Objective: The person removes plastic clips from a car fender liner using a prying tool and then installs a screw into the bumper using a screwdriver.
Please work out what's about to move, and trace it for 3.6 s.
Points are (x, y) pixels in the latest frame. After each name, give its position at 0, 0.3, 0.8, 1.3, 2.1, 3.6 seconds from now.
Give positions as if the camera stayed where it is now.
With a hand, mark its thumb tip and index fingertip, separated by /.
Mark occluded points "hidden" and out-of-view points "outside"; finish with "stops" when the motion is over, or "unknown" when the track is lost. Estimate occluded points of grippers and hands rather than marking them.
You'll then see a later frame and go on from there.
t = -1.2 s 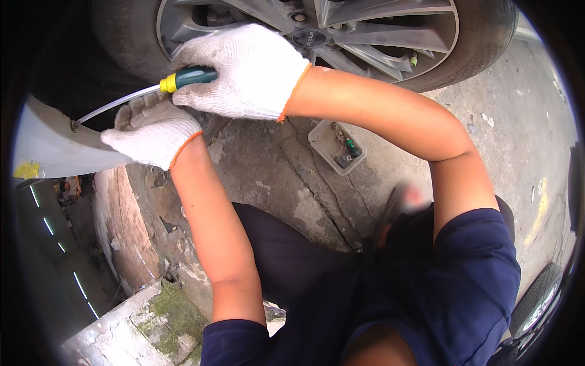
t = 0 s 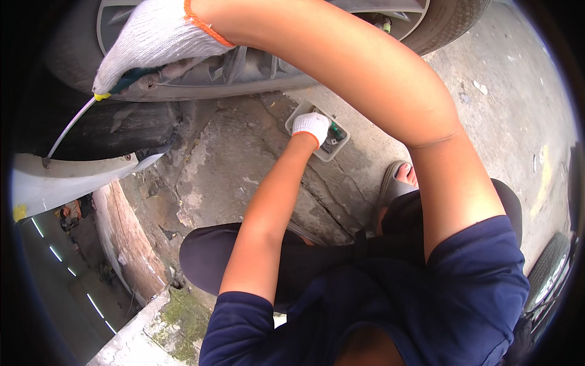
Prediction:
green and yellow screwdriver: (101, 95) (99, 98) (101, 98) (97, 100) (115, 100) (194, 116)
left hand: (318, 128)/(318, 128) (303, 124)/(310, 119) (303, 120)/(309, 115) (311, 128)/(312, 118) (287, 124)/(289, 121) (138, 152)/(137, 139)
right hand: (112, 103)/(132, 91) (122, 119)/(141, 110) (116, 126)/(140, 116) (108, 110)/(136, 102) (121, 104)/(152, 75) (196, 120)/(206, 103)

